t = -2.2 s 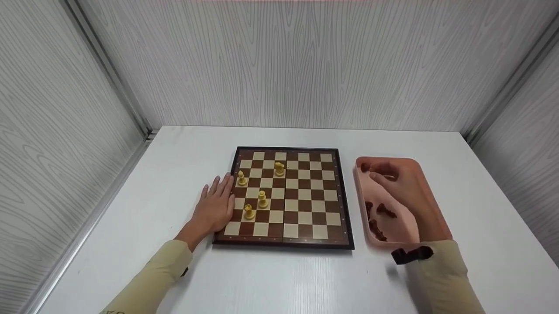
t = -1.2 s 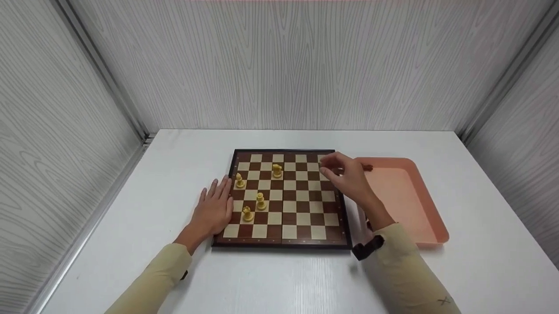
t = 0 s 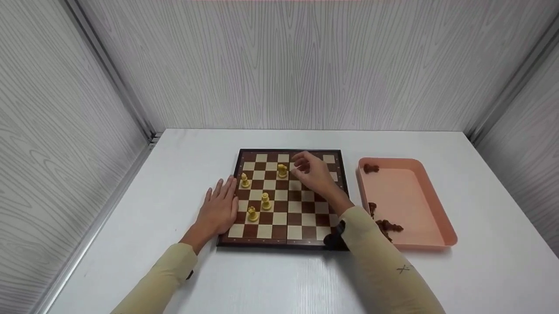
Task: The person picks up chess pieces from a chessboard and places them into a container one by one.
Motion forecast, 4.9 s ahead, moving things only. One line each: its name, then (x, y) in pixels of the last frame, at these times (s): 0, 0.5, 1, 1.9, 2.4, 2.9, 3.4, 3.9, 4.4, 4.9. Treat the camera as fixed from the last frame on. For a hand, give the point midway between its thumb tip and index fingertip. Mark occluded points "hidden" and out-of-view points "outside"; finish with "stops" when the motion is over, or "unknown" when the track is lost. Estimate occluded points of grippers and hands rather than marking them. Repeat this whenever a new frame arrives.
yellow chess knight: (282, 171) (282, 171) (282, 171) (282, 172) (281, 164) (286, 166) (298, 169) (316, 172) (336, 172) (357, 170)
right hand: (289, 161) (281, 162) (278, 162) (277, 163) (276, 156) (282, 157) (294, 160) (313, 165) (332, 165) (354, 163)

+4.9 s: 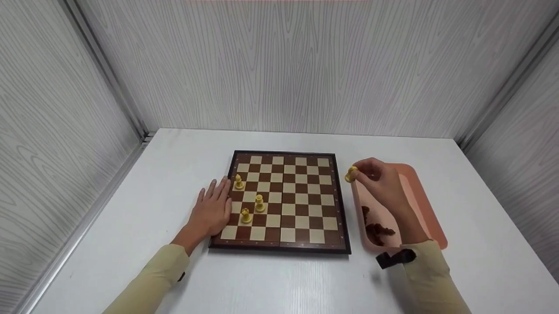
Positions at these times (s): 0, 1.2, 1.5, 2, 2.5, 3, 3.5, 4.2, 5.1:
yellow chess knight: (351, 174) (381, 174) (380, 186) (377, 213) stops
right hand: (349, 167) (378, 166) (380, 169) (374, 168) (355, 169) (323, 168) (294, 165) (264, 165) (240, 170)

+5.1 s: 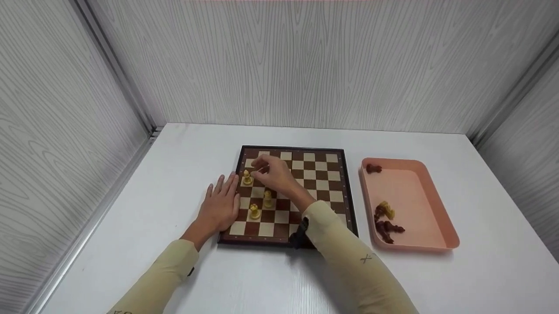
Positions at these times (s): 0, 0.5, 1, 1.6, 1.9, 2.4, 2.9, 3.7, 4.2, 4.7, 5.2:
yellow chess bishop: (247, 178) (247, 178) (247, 178) (248, 170) (257, 167) (279, 170) (309, 173) (374, 173) (393, 173) (413, 174) (413, 174)
right hand: (249, 165) (243, 168) (241, 168) (243, 161) (252, 158) (273, 160) (304, 164) (371, 163) (391, 165) (399, 167) (386, 166)

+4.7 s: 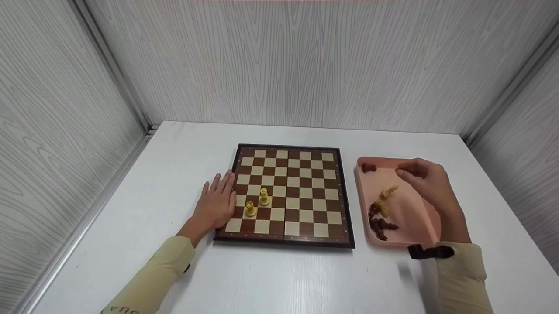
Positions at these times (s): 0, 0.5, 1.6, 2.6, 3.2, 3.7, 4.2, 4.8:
right hand: (393, 166) (380, 165) (315, 171) (266, 182) (259, 187) (258, 189) (258, 189) (262, 183)

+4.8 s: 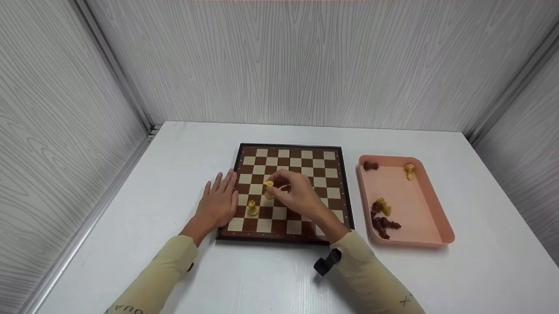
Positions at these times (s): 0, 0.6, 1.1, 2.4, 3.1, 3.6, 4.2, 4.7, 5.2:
yellow chess queen: (269, 189) (284, 186) (308, 176) (389, 163) (412, 168) (418, 172) (429, 210) stops
right hand: (264, 182) (279, 178) (303, 168) (380, 154) (400, 158) (407, 164) (409, 166) (398, 164) (366, 168)

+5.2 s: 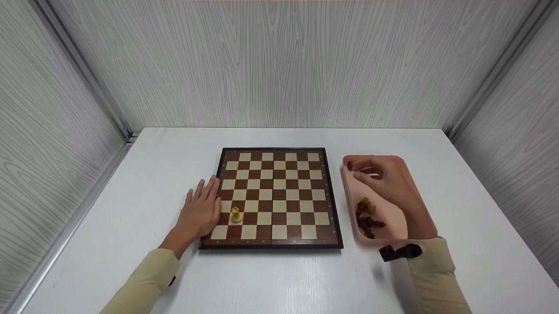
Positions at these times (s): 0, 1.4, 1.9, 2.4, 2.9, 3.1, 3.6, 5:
yellow chess rook: (236, 215) (236, 215) (236, 215) (236, 215) (236, 215) (236, 213) (239, 206) (325, 175)
right hand: (348, 168) (260, 198) (238, 205) (229, 208) (229, 207) (228, 206) (233, 202) (320, 168)

